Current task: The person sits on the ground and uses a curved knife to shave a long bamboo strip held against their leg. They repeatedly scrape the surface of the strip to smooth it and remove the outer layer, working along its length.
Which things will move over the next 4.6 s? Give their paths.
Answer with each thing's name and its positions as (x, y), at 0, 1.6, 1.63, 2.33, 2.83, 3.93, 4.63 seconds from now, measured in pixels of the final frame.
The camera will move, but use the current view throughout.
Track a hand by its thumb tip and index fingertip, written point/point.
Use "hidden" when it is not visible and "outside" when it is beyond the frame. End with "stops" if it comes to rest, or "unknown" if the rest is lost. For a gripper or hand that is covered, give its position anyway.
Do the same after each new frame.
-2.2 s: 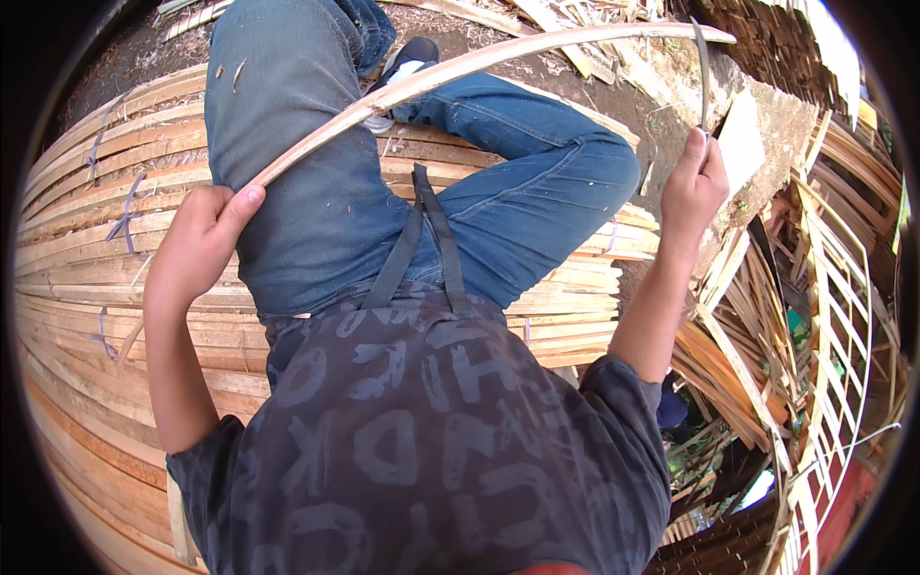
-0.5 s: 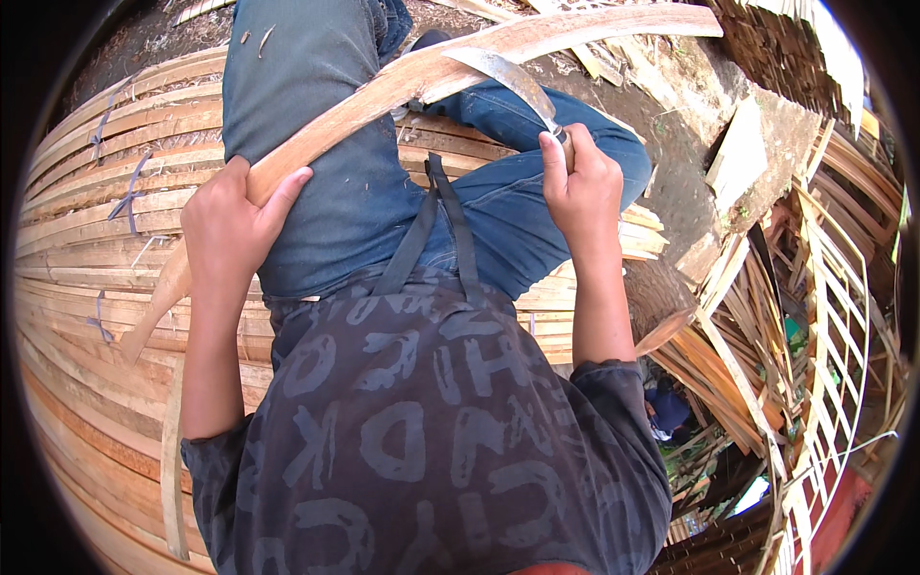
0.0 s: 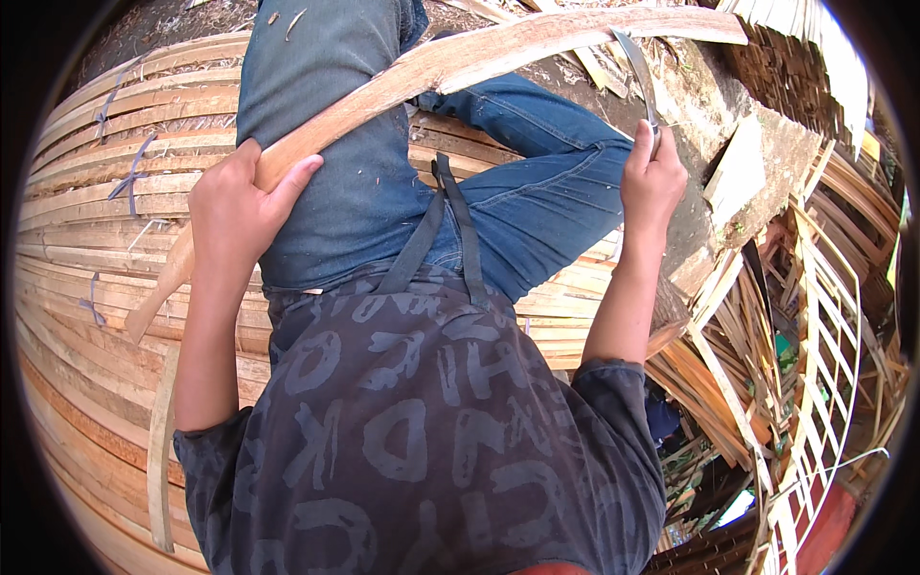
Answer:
long bamboo strip: (417, 72) (412, 62) (411, 60) (410, 54) (420, 61) (417, 71) (430, 61)
curved knife: (644, 86) (574, 69) (574, 67) (611, 48) (663, 72) (560, 72) (669, 71)
right hand: (635, 125)/(639, 150) (591, 122)/(612, 144) (586, 119)/(608, 142) (617, 81)/(641, 102) (647, 110)/(652, 133) (588, 107)/(613, 127) (664, 98)/(681, 122)

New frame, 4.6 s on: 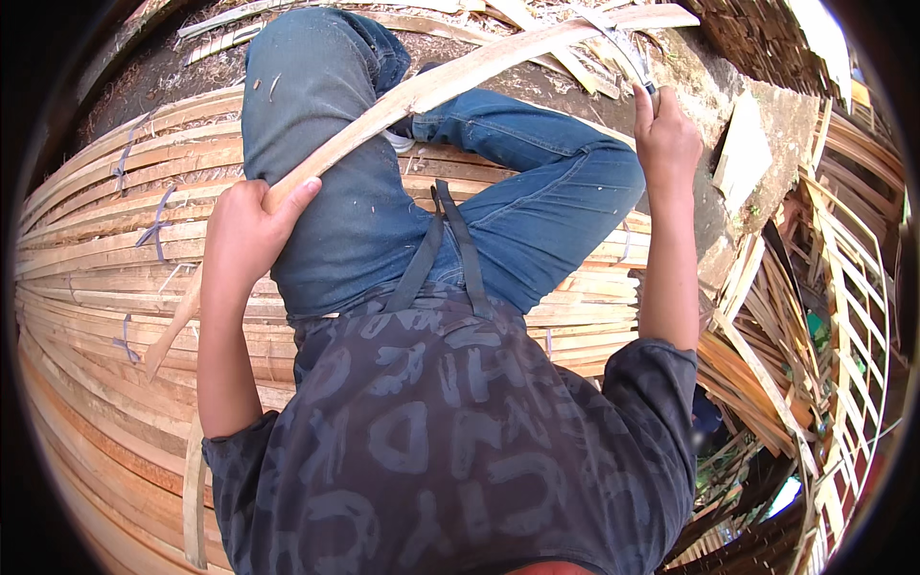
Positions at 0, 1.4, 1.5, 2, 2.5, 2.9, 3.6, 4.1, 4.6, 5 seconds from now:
long bamboo strip: (405, 98) (385, 102) (383, 103) (387, 101) (394, 106) (389, 110) (399, 87) (399, 92) (389, 100) (362, 132)
curved knife: (632, 60) (527, 74) (529, 74) (564, 69) (646, 83) (553, 71) (585, 42) (528, 61) (595, 49) (501, 77)
left hand: (315, 186)/(262, 227) (282, 181)/(245, 232) (280, 184)/(245, 233) (292, 180)/(249, 231) (293, 178)/(250, 230) (289, 182)/(244, 231) (295, 176)/(252, 228) (293, 172)/(258, 227) (277, 174)/(254, 233) (254, 227)/(235, 276)
right hand: (632, 88)/(655, 108) (533, 118)/(554, 141) (538, 115)/(563, 141) (564, 101)/(591, 121) (636, 114)/(642, 138) (557, 114)/(579, 130) (598, 69)/(619, 87) (542, 92)/(571, 102) (576, 84)/(578, 101) (510, 114)/(504, 148)

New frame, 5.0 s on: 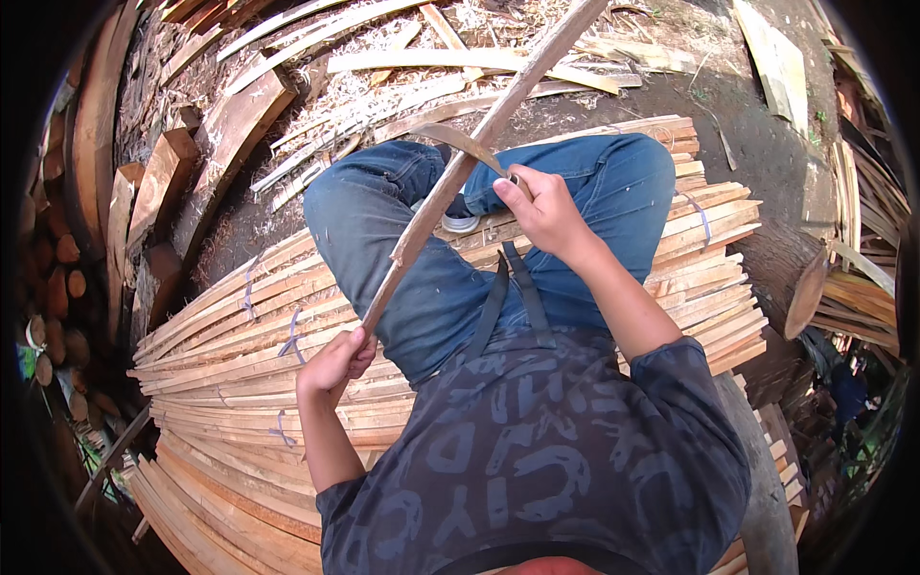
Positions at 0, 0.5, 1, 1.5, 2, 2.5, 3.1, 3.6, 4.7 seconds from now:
long bamboo strip: (417, 233) (423, 252) (429, 245) (431, 246) (425, 250) (431, 241) (431, 246) (426, 242) (436, 244)
curved knife: (480, 152) (467, 188) (504, 132) (520, 141) (466, 183) (471, 188) (729, 69) (481, 183) (492, 188)
left hand: (359, 322)/(356, 359) (391, 344)/(387, 374) (392, 334)/(385, 368) (387, 331)/(387, 367) (385, 336)/(387, 360) (397, 324)/(387, 352) (397, 326)/(386, 351) (393, 324)/(378, 349) (399, 346)/(385, 371)
right hand: (498, 179)/(518, 203) (493, 204)/(525, 201) (536, 141)/(568, 148) (529, 173)/(537, 205) (484, 221)/(495, 205) (502, 215)/(503, 195) (730, 105)/(740, 105) (516, 214)/(524, 196) (526, 212)/(536, 193)

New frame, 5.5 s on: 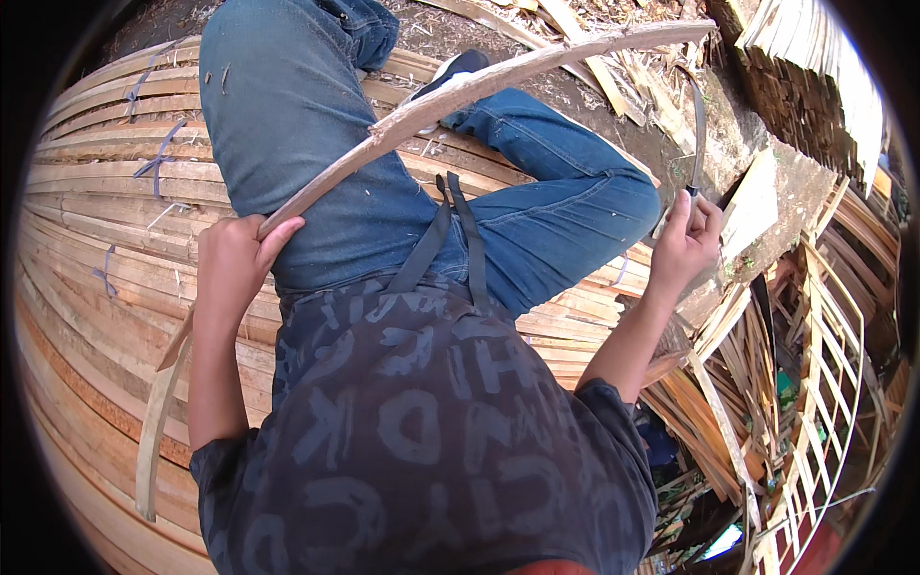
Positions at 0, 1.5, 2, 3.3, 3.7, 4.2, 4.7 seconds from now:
long bamboo strip: (394, 129) (414, 137) (372, 130) (369, 93) stops
curved knife: (699, 147) (642, 90) (620, 94) (571, 52) (586, 49) (524, 45) (570, 40)
left hand: (298, 220)/(262, 244) (309, 222)/(266, 245) (276, 218)/(251, 238) (265, 191)/(243, 203) stops
right hand: (677, 191)/(683, 196) (631, 134)/(647, 126) (613, 147)/(583, 153) (577, 99)/(605, 91) (585, 105)/(613, 96) (538, 110)/(554, 75) (585, 93)/(601, 66)

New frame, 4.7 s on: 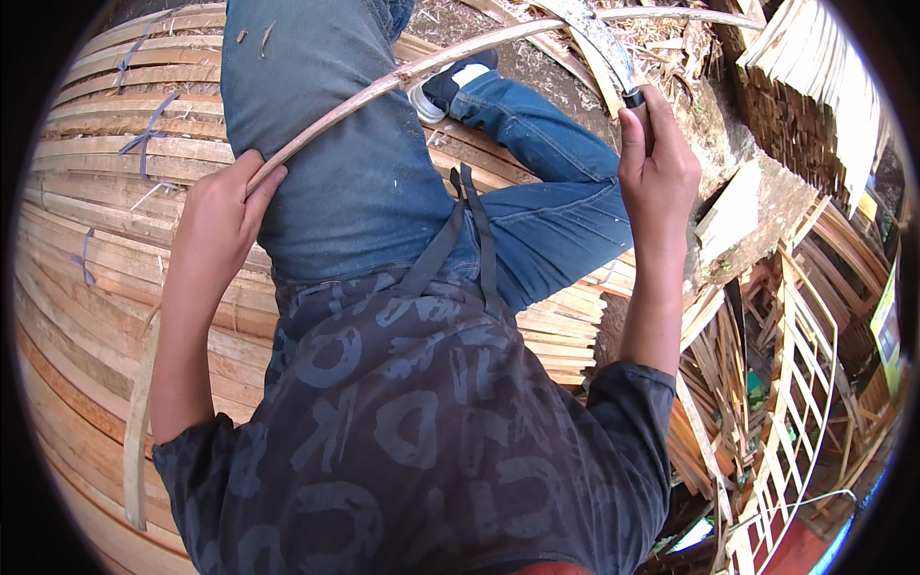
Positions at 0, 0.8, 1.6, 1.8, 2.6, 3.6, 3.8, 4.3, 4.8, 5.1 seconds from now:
long bamboo strip: (405, 73) (389, 76) (373, 59) (381, 63) (397, 47) (395, 47) (396, 60) (374, 64) (336, 128) (310, 90)
curved knife: (614, 57) (627, 60) (545, 55) (578, 61) (551, 60) (612, 28) (635, 60) (468, 108) (566, 93) (473, 98)
left hand: (279, 167)/(248, 188) (277, 168)/(251, 187) (266, 155)/(237, 183) (271, 156)/(242, 182) (279, 149)/(242, 186) (279, 147)/(247, 183) (276, 151)/(243, 185) (268, 154)/(230, 187) (226, 191)/(209, 229) (222, 160)/(213, 199)
right hand: (620, 110)/(638, 87) (614, 113)/(574, 127) (553, 120)/(580, 109) (581, 109)/(609, 101) (559, 111)/(582, 106) (589, 76)/(610, 89) (620, 100)/(623, 115) (462, 152)/(460, 166) (529, 135)/(529, 124) (474, 146)/(462, 147)

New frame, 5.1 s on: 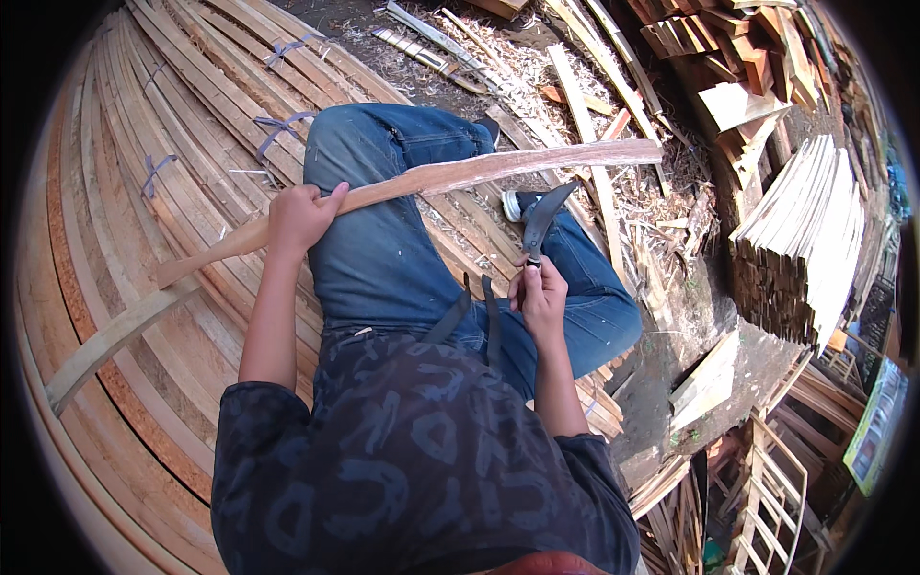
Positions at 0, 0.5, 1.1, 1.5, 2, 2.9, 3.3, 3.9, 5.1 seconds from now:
long bamboo strip: (428, 178) (435, 189) (454, 178) (438, 176) (439, 176) (441, 170) (442, 161) (447, 161) (438, 152)
curved knife: (536, 230) (573, 217) (514, 224) (505, 205) (601, 202) (490, 193) (521, 182) (597, 181) (553, 188)
left hand: (344, 188)/(314, 212) (351, 186)/(321, 210) (362, 173)/(329, 199) (354, 170)/(316, 192) (355, 169)/(316, 189) (359, 168)/(318, 189) (364, 166)/(322, 189) (372, 167)/(329, 191) (359, 160)/(317, 180)
right hand: (528, 263)/(517, 262) (564, 257)/(548, 250) (506, 265)/(511, 259) (500, 228)/(513, 242) (581, 225)/(590, 237) (488, 228)/(506, 239) (526, 213)/(544, 229) (587, 207)/(597, 226) (547, 200)/(565, 213)

